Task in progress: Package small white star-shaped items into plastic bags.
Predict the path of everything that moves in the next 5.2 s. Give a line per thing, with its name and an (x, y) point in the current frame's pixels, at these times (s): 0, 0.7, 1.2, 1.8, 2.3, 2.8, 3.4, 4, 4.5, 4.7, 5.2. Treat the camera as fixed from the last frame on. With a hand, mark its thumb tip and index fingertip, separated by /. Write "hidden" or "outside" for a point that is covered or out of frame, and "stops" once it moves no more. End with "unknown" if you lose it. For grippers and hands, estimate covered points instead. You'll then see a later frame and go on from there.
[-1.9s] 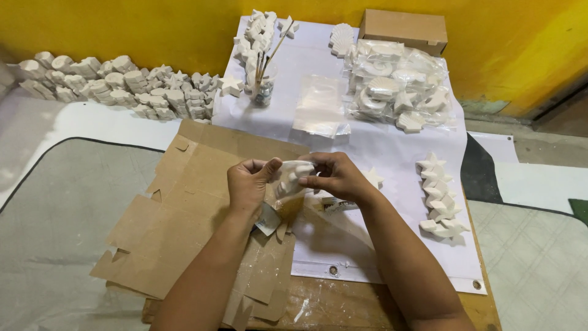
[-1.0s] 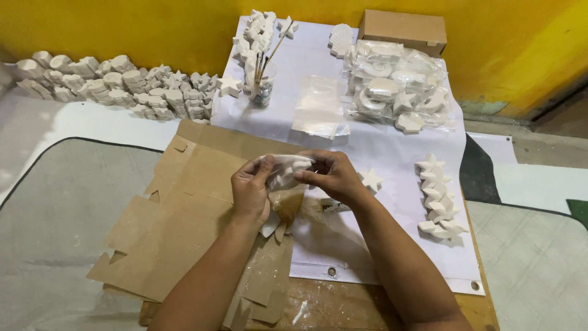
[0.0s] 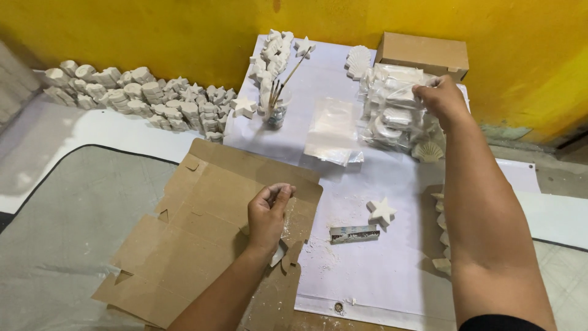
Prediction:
white plaster piece wrapped in a clear bag: (403, 92) (411, 96) (417, 99) stops
clear plastic bag: (334, 130) (334, 130) (337, 132) (338, 136) (325, 215) (322, 229) (344, 248) (344, 235) (340, 226) stops
elongated white plaster figure: (443, 266) (443, 266) (443, 266) (443, 266) (443, 266) (443, 266) (454, 273) (465, 279) (422, 223) (396, 207) (400, 205)
left hand: (289, 189)/(291, 187) (293, 192)/(296, 190) (294, 194)/(299, 193) (295, 197)/(296, 191) (321, 215)/(323, 222) (325, 218)/(312, 223) (347, 241)/(343, 229) (344, 232)/(337, 221) (341, 226)/(332, 215) stops
right hand: (412, 92)/(419, 96) (375, 111)/(378, 103) (347, 155)/(344, 157) (349, 142)/(350, 152) (343, 197)/(342, 189) (341, 218)/(356, 224) (424, 244)/(426, 236) (460, 291)/(479, 281) (423, 230)/(437, 217) (392, 209)/(403, 197) (392, 203)/(405, 186)

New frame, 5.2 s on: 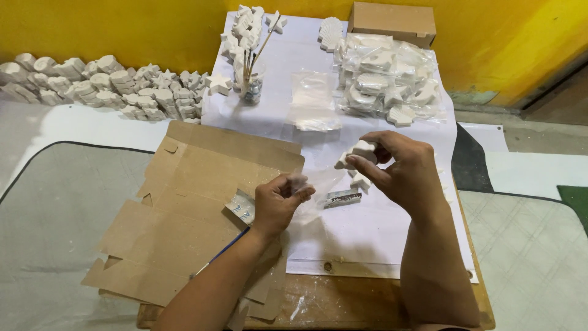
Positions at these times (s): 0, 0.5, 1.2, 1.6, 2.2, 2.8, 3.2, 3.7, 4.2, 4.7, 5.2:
clear plastic bag: (312, 191) (312, 198) (318, 201) (318, 201) (318, 205) (317, 205) (317, 206) (313, 207) (311, 208) stops
elongated white plaster figure: (356, 154) (345, 167) (334, 165) (333, 169) (331, 169) (329, 176) (322, 177) (316, 182) (311, 186) (309, 188) (304, 192)
left hand: (313, 189)/(304, 179) (313, 186)/(307, 181) (310, 176)/(320, 181) (307, 176)/(317, 185) (303, 176)/(316, 191) (304, 176)/(321, 183) (324, 198)/(325, 188) (322, 197)/(321, 185) (324, 198)/(320, 186) (316, 182)/(315, 175) (299, 170)/(309, 171)
right hand: (352, 157)/(363, 140) (344, 173)/(344, 153) (335, 158)/(339, 140) (333, 161)/(337, 145) (332, 163)/(335, 140) (331, 164)/(332, 154) (324, 166)/(323, 155) (318, 175)/(318, 161) (315, 183)/(314, 165) (312, 174)/(314, 167) (309, 180)/(313, 174)

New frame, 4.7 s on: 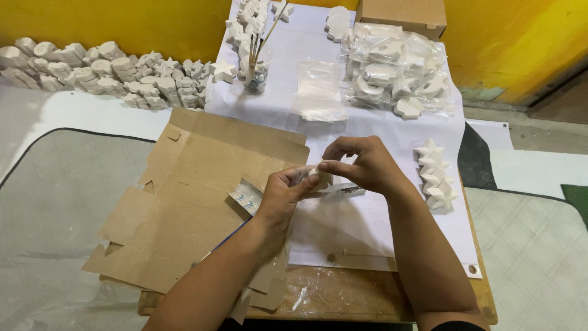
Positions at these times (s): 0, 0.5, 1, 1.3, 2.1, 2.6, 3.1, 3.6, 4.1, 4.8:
clear plastic bag: (315, 200) (313, 201) (310, 201) (306, 192) (310, 177) (284, 170) (307, 182) (319, 191) (319, 195) (309, 206)
elongated white plaster figure: (320, 179) (315, 183) (309, 186) (305, 180) (315, 171) (285, 146) (314, 168) (321, 170) (320, 177) (320, 181)
left hand: (324, 175)/(322, 168) (308, 163)/(316, 164) (308, 161)/(319, 161) (290, 160)/(301, 154) (316, 172)/(310, 159) (290, 152)/(280, 139) (326, 183)/(312, 154) (325, 181)/(324, 171) (325, 188)/(321, 178) (315, 186)/(320, 188)
right hand: (320, 166)/(323, 160) (316, 172)/(320, 167) (311, 188)/(309, 172) (320, 186)/(324, 168) (330, 164)/(335, 165) (323, 156)/(328, 134) (319, 167)/(317, 154) (328, 152)/(326, 146) (331, 169)/(329, 152) (344, 166)/(347, 168)

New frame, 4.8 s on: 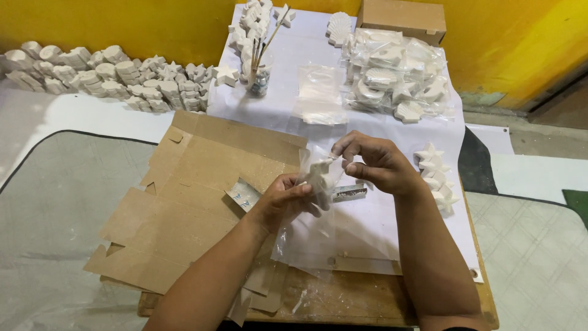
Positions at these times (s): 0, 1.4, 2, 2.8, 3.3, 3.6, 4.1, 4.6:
clear plastic bag: (309, 207) (324, 202) (325, 191) (333, 184) (344, 177) (344, 173) (351, 154) (348, 151)
elongated white plaster figure: (320, 182) (326, 184) (328, 184) (325, 201) (336, 199) (322, 190) (324, 172) (317, 166)
left hand: (315, 187)/(319, 189) (327, 201)/(328, 183) (327, 196)/(326, 175) (326, 185)/(329, 184) (332, 201)/(327, 188) (319, 186)/(317, 167) (321, 187)/(318, 188) (308, 176)/(309, 183)
right hand: (343, 167)/(346, 169) (337, 170)/(342, 180) (333, 168)/(331, 173) (341, 156)/(343, 160) (353, 155)/(365, 154) (354, 144)/(363, 158) (360, 134)/(362, 144) (371, 118)/(373, 134)

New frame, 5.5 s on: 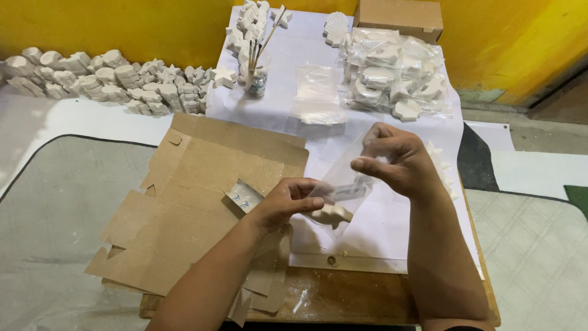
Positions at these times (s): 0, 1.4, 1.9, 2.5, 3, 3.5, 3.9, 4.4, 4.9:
clear plastic bag: (343, 187) (315, 171) (314, 161) (314, 171) (315, 176) (316, 181) (318, 184) (315, 182) (315, 178)
elongated white plaster figure: (329, 214) (305, 196) (314, 194) stops
left hand: (325, 203)/(331, 189) (300, 163)/(291, 165) (315, 185)/(305, 168) (298, 165)/(291, 156) (312, 179)/(305, 158) (308, 176)/(305, 167) (318, 180)/(305, 161) (307, 170)/(307, 168) (305, 168)/(299, 159)
right hand: (352, 162)/(363, 169) (327, 179)/(333, 129) (318, 177)/(319, 175) (328, 173)/(338, 153) (325, 181)/(333, 161) (327, 180)/(333, 169) (327, 181)/(331, 174) (328, 178)/(328, 172) (330, 175)/(337, 156)

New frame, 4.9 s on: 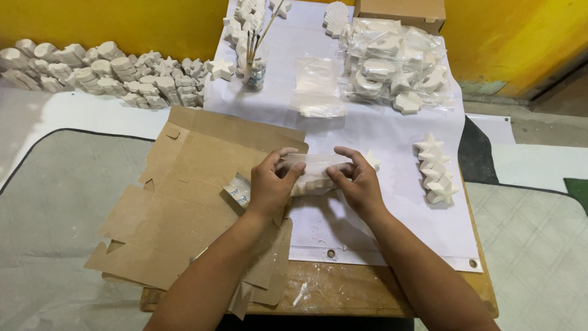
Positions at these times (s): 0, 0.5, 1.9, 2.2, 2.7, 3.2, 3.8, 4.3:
clear plastic bag: (314, 173) (315, 173) (315, 180) (316, 179) (315, 186) (322, 189) (316, 187) (314, 186)
left hand: (303, 163)/(298, 153) (299, 164)/(293, 142) (308, 174)/(303, 171) (310, 168)/(302, 170) (295, 173)/(294, 160) (315, 189)/(314, 186) (312, 186)/(312, 182) (315, 175)/(304, 179)
right hand: (329, 170)/(336, 150) (331, 169)/(336, 151) (328, 175)/(329, 167) (328, 169)/(325, 165) (332, 171)/(328, 164) (331, 174)/(326, 167) (319, 184)/(319, 183) (326, 178)/(323, 180)

